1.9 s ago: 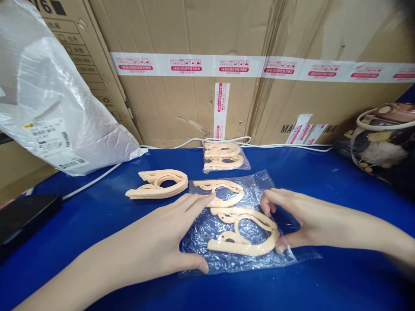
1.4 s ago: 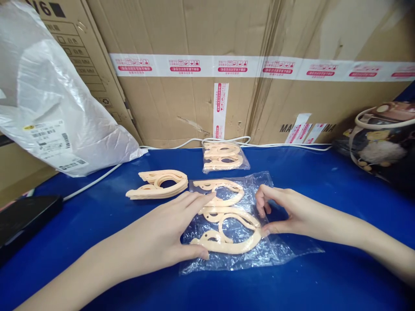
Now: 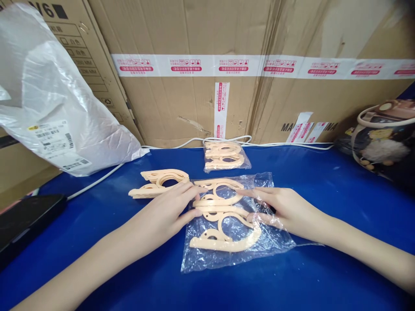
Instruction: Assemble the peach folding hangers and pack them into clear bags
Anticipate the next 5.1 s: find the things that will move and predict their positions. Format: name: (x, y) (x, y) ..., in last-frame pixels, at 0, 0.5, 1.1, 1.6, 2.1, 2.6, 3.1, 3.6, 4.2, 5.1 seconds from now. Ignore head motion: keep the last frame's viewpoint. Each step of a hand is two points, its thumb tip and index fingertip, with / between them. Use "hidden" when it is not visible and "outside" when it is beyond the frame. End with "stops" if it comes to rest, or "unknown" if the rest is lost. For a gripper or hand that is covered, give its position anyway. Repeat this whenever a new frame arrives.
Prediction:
peach folding hanger: (161, 180) (161, 180) (161, 180) (161, 180) (161, 180) (161, 180) (161, 180) (161, 180) (162, 181) (244, 221)
left hand: (201, 208)/(199, 208) (200, 210)/(204, 205) (200, 211)/(202, 209) (201, 212)/(200, 210) (207, 225)/(212, 210) (209, 252)/(215, 213) (205, 258)/(216, 211) (192, 216)/(199, 180) (157, 187)/(163, 166) (237, 251)/(236, 181)
right hand: (249, 216)/(236, 192) (249, 215)/(237, 195) (251, 218)/(233, 194) (250, 219)/(232, 194) (249, 219)/(232, 195) (257, 237)/(234, 190) (259, 242)/(234, 189) (270, 237)/(241, 189) (276, 235)/(250, 194) (256, 249)/(245, 199)

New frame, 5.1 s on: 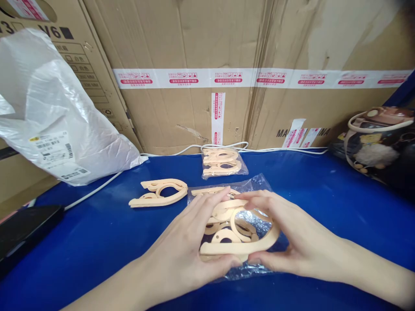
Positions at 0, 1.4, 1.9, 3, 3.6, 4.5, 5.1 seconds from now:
clear plastic bag: (239, 226) (253, 242) (248, 240) (246, 232) (248, 233) stops
peach folding hanger: (225, 239) (239, 257) (237, 252) (231, 241) (232, 245) stops
peach folding hanger: (214, 194) (227, 211) hidden hidden hidden hidden hidden
peach folding hanger: (239, 229) (237, 207) (226, 207) (224, 202) stops
peach folding hanger: (161, 191) (161, 191) (161, 191) (161, 191) (161, 191) (169, 181) (240, 222)
left hand: (234, 259)/(231, 189) (198, 201)/(203, 200) (198, 197)/(202, 197) (195, 189)/(201, 194) (190, 185)/(198, 179) (165, 193)/(169, 168) (235, 244)/(247, 197)
right hand: (252, 256)/(240, 207) (257, 218)/(259, 195) (251, 207)/(254, 196) (248, 205)/(254, 197) (251, 205)/(259, 198) (274, 179)/(264, 171) (250, 257)/(234, 201)

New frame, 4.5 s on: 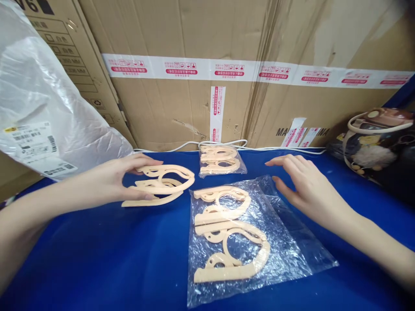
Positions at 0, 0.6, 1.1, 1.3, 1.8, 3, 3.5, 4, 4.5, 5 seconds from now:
clear plastic bag: (250, 240) (250, 240) (249, 241) (249, 240) (246, 236) (240, 235) (238, 236) (241, 236) (243, 238) (243, 238)
peach folding hanger: (163, 181) (241, 228) (299, 184) (301, 202) (271, 228) (231, 245) (228, 245) (228, 253) stops
peach folding hanger: (156, 194) (156, 194) (156, 194) (156, 194) (156, 194) (156, 194) (156, 194) (158, 192) (178, 173) (231, 216)
left hand: (159, 193)/(163, 165) (235, 250)/(248, 200) (211, 274)/(224, 204) (209, 276)/(221, 208) (198, 251)/(204, 210) (181, 278)/(169, 280) (169, 267)/(160, 271) (147, 196)/(158, 175) (176, 187)/(180, 154) (225, 250)/(224, 181)
right hand: (275, 180)/(265, 171) (250, 265)/(234, 204) (301, 201)/(287, 161) (310, 220)/(283, 178) (293, 254)/(258, 205) (271, 247)/(241, 195) (264, 247)/(237, 201) (267, 219)/(247, 191) (267, 198)/(258, 177) (259, 210)/(256, 220)

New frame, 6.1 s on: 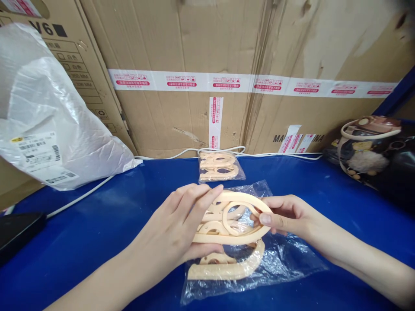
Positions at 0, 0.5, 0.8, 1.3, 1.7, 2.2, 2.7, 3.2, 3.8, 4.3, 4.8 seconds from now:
clear plastic bag: (243, 244) (243, 244) (243, 244) (243, 244) (243, 244) (243, 244) (242, 242) (242, 244) (242, 243) (240, 243) (245, 234)
peach folding hanger: (232, 218) (240, 218) (239, 221) (240, 220) (236, 222) (278, 184) (288, 210) (246, 218) (232, 221) (221, 225) (217, 221)
left hand: (224, 243)/(222, 187) (240, 250)/(235, 188) (240, 255)/(237, 191) (236, 242)/(225, 184) (242, 234)/(234, 246) (219, 219)/(216, 181) (215, 256)/(213, 193) (217, 251)/(216, 195) (215, 246)/(215, 195) (220, 249)/(218, 196) (279, 303)/(270, 229)
right hand: (255, 218)/(249, 221) (255, 238)/(238, 209) (254, 245)/(236, 214) (255, 240)/(241, 205) (250, 246)/(239, 206) (282, 201)/(275, 162) (306, 225)/(275, 183) (275, 235)/(253, 181) (267, 222)/(249, 184) (251, 224)/(241, 186) (262, 192)/(256, 174)

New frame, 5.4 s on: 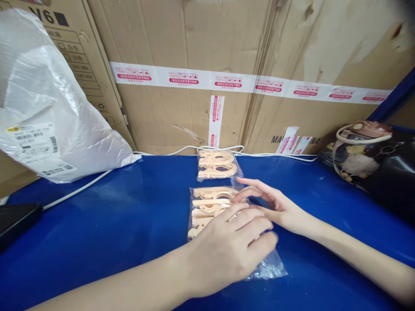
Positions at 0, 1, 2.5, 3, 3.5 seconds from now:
clear plastic bag: (230, 233) (241, 237) (217, 157) (221, 158) (221, 158)
peach folding hanger: (217, 200) (232, 192) hidden hidden hidden
peach folding hanger: (214, 220) (235, 221) hidden hidden hidden
left hand: (263, 240)/(272, 236) (285, 282)/(279, 275) (224, 179)/(231, 166) (219, 224)/(213, 192) (217, 229)/(212, 195)
right hand: (251, 207)/(238, 178) (254, 210)/(239, 183) (220, 150)/(213, 147) (235, 216)/(222, 193) (236, 227)/(223, 197)

